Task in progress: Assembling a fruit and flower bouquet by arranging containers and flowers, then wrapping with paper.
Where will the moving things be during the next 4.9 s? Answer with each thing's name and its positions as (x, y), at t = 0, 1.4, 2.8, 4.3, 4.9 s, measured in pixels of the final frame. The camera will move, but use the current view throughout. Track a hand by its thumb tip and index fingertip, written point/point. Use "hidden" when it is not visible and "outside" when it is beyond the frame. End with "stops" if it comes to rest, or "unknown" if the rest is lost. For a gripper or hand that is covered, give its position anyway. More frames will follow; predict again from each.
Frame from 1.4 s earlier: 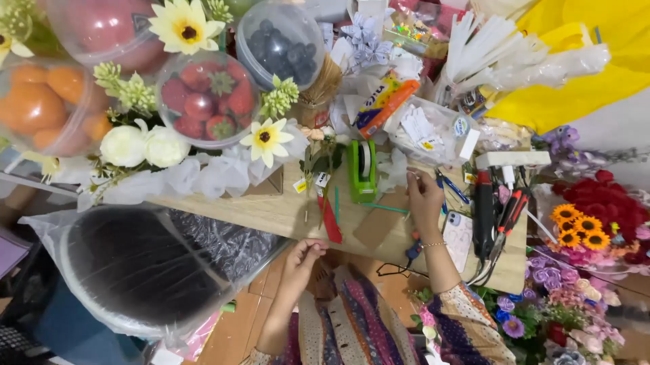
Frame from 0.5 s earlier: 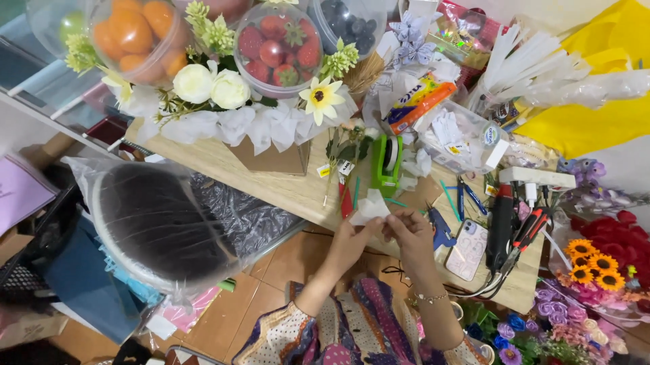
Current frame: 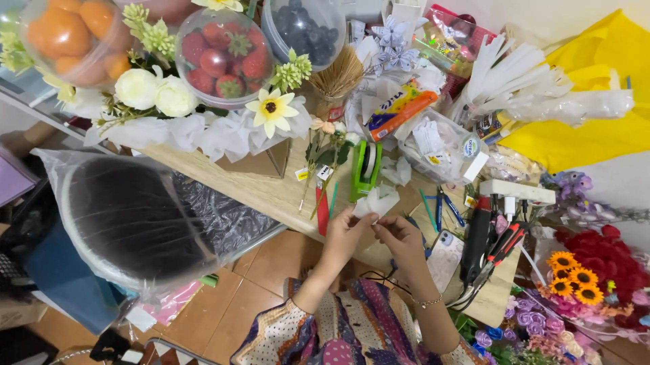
folded white tissue paper piece: (377, 202) (322, 195) (303, 197) (363, 187) (376, 188)
wooden skewer: hidden (369, 125) hidden (381, 228) (389, 231)
blue-handled cutting pliers: (446, 206) (446, 206) (446, 206) (441, 200) (416, 229)
left hand: (378, 215)/(374, 213) (333, 212)/(333, 213) (311, 221)/(324, 209) (384, 225)/(381, 197) (390, 230)/(392, 200)
right hand: (374, 227)/(378, 224) (374, 133)/(371, 125) (420, 82)/(421, 86) (434, 216)/(453, 197) (410, 241)/(404, 220)

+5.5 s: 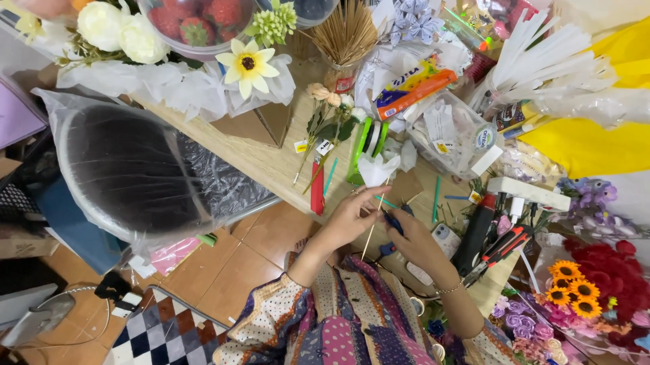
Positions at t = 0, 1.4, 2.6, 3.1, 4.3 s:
folded white tissue paper piece: (378, 168) (502, 259) (409, 159) (401, 160) (412, 156)
wooden skewer: (374, 221) (506, 278) hidden hidden (469, 222)
blue-handled cutting pliers: (392, 221) (450, 288) (403, 210) (427, 188) (435, 186)
left hand: (377, 215)/(388, 187) (466, 281)/(500, 283) (393, 201)/(417, 179) (387, 199)/(406, 181) (409, 182)/(422, 178)
right hand: (389, 228)/(383, 214) (434, 284)/(440, 293) (391, 217)/(397, 215) (426, 194)/(438, 184) (460, 222)/(446, 222)

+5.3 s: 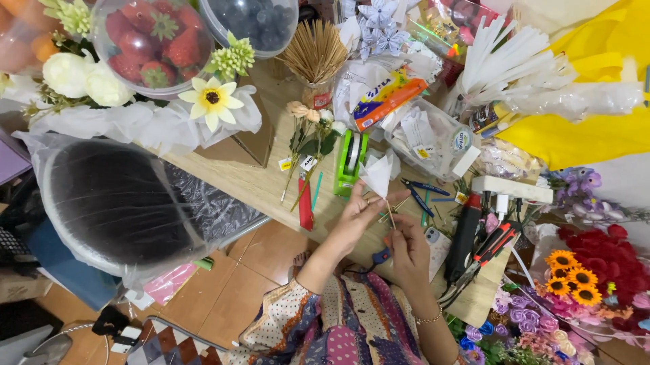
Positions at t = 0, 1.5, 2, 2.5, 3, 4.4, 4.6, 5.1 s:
folded white tissue paper piece: (377, 176) (369, 173) (349, 175) (331, 183) (324, 196) (287, 196) (281, 200) (285, 203)
wooden skewer: (390, 213) (380, 211) (361, 206) (325, 213) (305, 217) (269, 220) (263, 223) (265, 224)
left hand: (385, 202)/(377, 174) (380, 201)/(379, 199) (359, 201)/(356, 199) (332, 214)/(330, 211) (306, 225)/(304, 220) (271, 224)/(271, 220) (263, 226)/(262, 223) (266, 229)/(264, 226)
right hand: (399, 231)/(391, 216) (387, 229)/(385, 204) (366, 232)/(361, 210) (343, 218)/(338, 212) (308, 217)/(311, 219) (356, 186)/(363, 174) (357, 176)/(367, 166) (341, 183)/(363, 172)

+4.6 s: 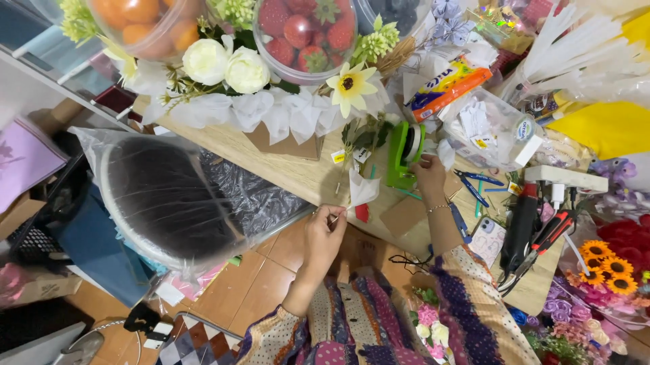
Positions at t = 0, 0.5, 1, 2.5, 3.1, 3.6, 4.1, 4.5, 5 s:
folded white tissue paper piece: (362, 189) (364, 192) (369, 195) (381, 190) (408, 195) (474, 232) (484, 244) (439, 206) (462, 176)
wooden skewer: (343, 212) (344, 213) (348, 216) (360, 211) (381, 213) (440, 243) (446, 249) (414, 223) (440, 204)
left hand: (343, 215)/(343, 212) (345, 218)/(343, 215) (350, 220)/(349, 217) (363, 214)/(361, 209) (379, 210)/(380, 217) (447, 236)/(437, 241) (455, 244)/(447, 247) (417, 227)/(414, 225) (437, 207)/(438, 208)
right hand: (412, 166)/(421, 156) (406, 173)/(426, 161) (409, 199)/(418, 191) (360, 208)/(365, 211) (384, 213)/(389, 217) (442, 237)/(441, 239) (449, 245)/(453, 243) (420, 221)/(422, 221) (446, 202)/(451, 205)

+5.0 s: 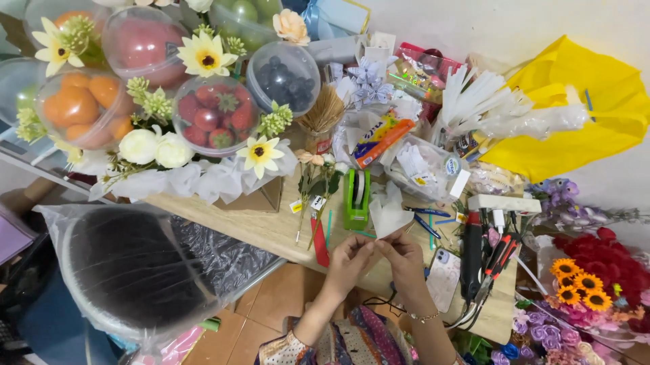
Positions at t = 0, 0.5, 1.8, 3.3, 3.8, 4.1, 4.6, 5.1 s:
folded white tissue paper piece: (388, 215) (417, 205) (389, 201) (383, 239) (394, 240) (390, 233) (417, 247) (442, 215)
wooden skewer: (373, 242) (398, 231) (377, 232) (358, 266) (366, 259) (367, 257) (388, 264) (415, 236)
left hand: (371, 246)/(374, 246) (403, 237)/(396, 234) (371, 235)/(379, 242) (346, 268)/(353, 282) (352, 266)/(354, 274) (349, 263)/(359, 275) (376, 271)/(370, 274) (399, 238)/(400, 251)
right hand: (375, 240)/(381, 242) (400, 224)/(400, 230) (382, 234)/(383, 225) (359, 268)/(360, 265) (362, 258)/(363, 257) (365, 258)/(368, 259) (384, 263)/(388, 264) (410, 240)/(415, 238)

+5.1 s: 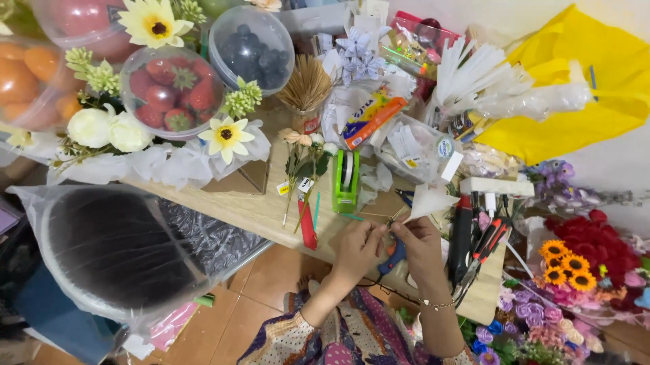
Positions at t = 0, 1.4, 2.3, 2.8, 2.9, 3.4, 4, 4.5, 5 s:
folded white tissue paper piece: (430, 201) (423, 194) (313, 177) (354, 168) (367, 166) (356, 171) (270, 186) (303, 212) (319, 171)
wooden skewer: (400, 222) (393, 211) (318, 214) (353, 203) (357, 201) (338, 207) (238, 223) (254, 211) (293, 160)
left hand: (384, 225)/(385, 237) (380, 220)/(384, 216) (320, 229)/(324, 229) (352, 217)/(355, 216) (356, 216)/(358, 215) (334, 218)/(336, 216) (213, 240)/(219, 225) (189, 238)/(198, 221) (213, 199)/(225, 175)
right hand: (396, 226)/(401, 223) (394, 213)/(395, 204) (441, 177)/(445, 174) (475, 190)/(476, 192) (475, 191)/(475, 192) (364, 219)/(358, 215) (233, 236)/(232, 232) (240, 210)/(238, 209) (265, 160)/(264, 169)

